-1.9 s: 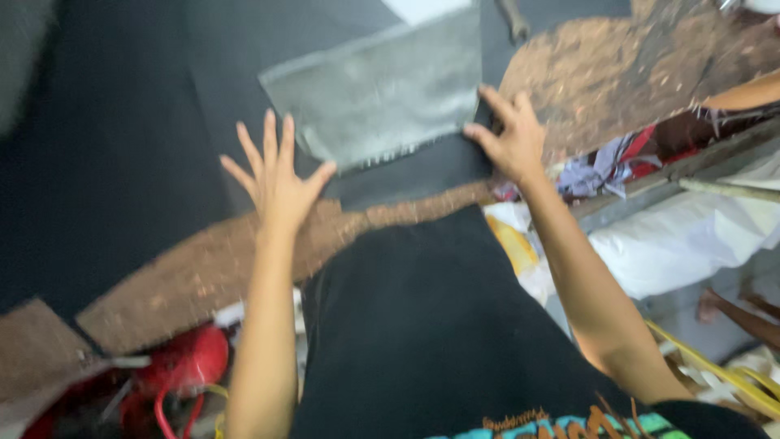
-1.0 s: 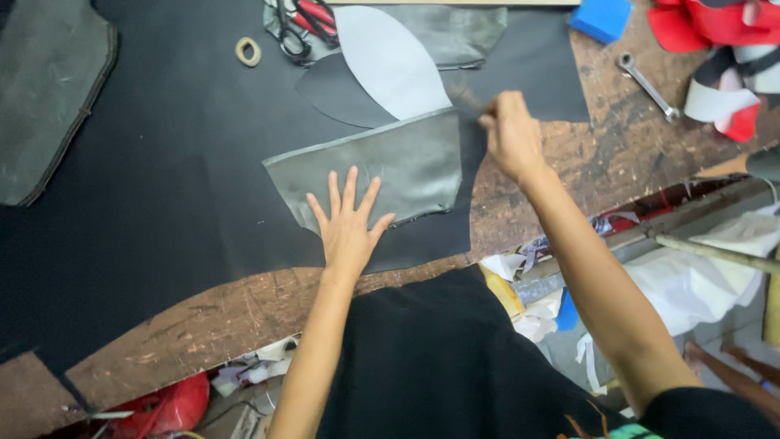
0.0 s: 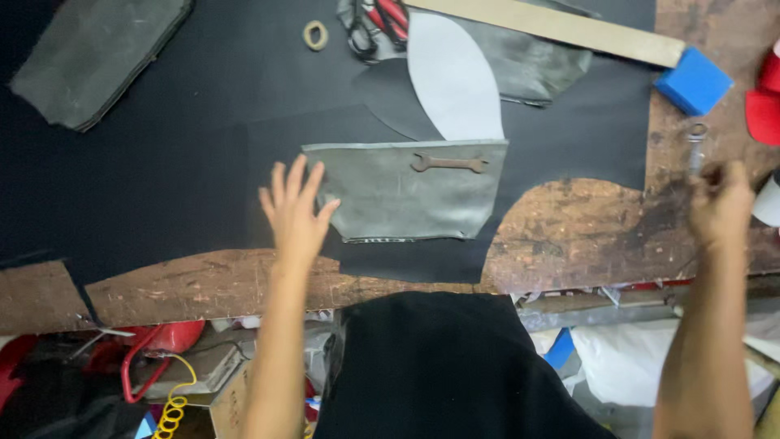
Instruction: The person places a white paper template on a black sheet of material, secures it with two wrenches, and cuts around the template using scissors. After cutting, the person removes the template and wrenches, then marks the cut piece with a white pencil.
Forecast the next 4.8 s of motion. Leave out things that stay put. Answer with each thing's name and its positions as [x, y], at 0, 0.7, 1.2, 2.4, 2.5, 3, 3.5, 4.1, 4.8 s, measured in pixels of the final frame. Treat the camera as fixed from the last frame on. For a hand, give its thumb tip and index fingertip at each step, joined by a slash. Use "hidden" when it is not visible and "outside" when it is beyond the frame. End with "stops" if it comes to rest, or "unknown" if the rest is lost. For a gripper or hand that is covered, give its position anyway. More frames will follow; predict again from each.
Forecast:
silver combination wrench: [696, 165] [350, 163] [359, 170] stops
long beige ruler strip: [542, 22] [542, 22] hidden [606, 40] [606, 38] [464, 164] [419, 183] [405, 254] [430, 260]
left hand: [342, 206]/[325, 167] [338, 209]/[312, 161] [339, 211]/[313, 164] [356, 280]/[338, 268] [354, 295]/[336, 284] [325, 277]/[308, 265] [327, 263]/[315, 250] [318, 257]/[303, 244] [325, 216]/[319, 213]
right hand: [686, 172]/[699, 175] [376, 164]/[373, 157] [492, 243]/[500, 228] [599, 53]/[626, 7] [606, 52]/[630, 13] [575, 190]/[583, 175] [518, 241]/[522, 215] [512, 265]/[502, 241] [504, 137]/[512, 119]

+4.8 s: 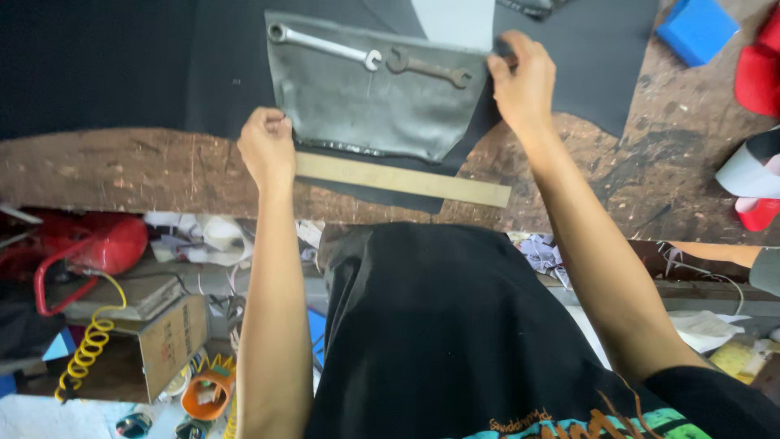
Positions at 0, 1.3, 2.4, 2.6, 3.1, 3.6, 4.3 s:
left hand: [286, 120]/[279, 115] [297, 139]/[292, 141] [295, 134]/[291, 138] [295, 134]/[292, 139] [277, 173]/[259, 163] [279, 177]/[258, 167] [342, 144]/[324, 119]
right hand: [490, 55]/[503, 34] [494, 57]/[499, 54] [495, 59]/[502, 58] [497, 59]/[502, 58] [495, 146]/[502, 134] [504, 156]/[508, 143] [482, 49]/[499, 24]

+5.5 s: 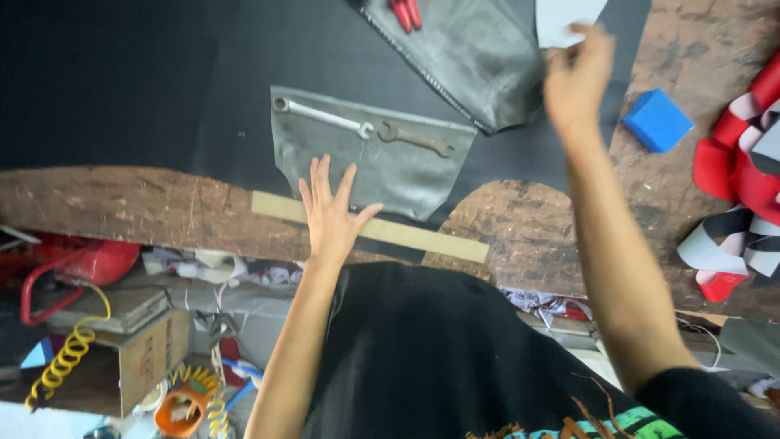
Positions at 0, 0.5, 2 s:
white leaf-shaped paper template: [568, 17] [563, 35] hidden
left hand: [380, 207]/[353, 166] [378, 206]/[351, 169] [302, 223]/[253, 207]
right hand: [548, 45]/[564, 18] [463, 140]/[466, 123] [473, 264]/[474, 237]

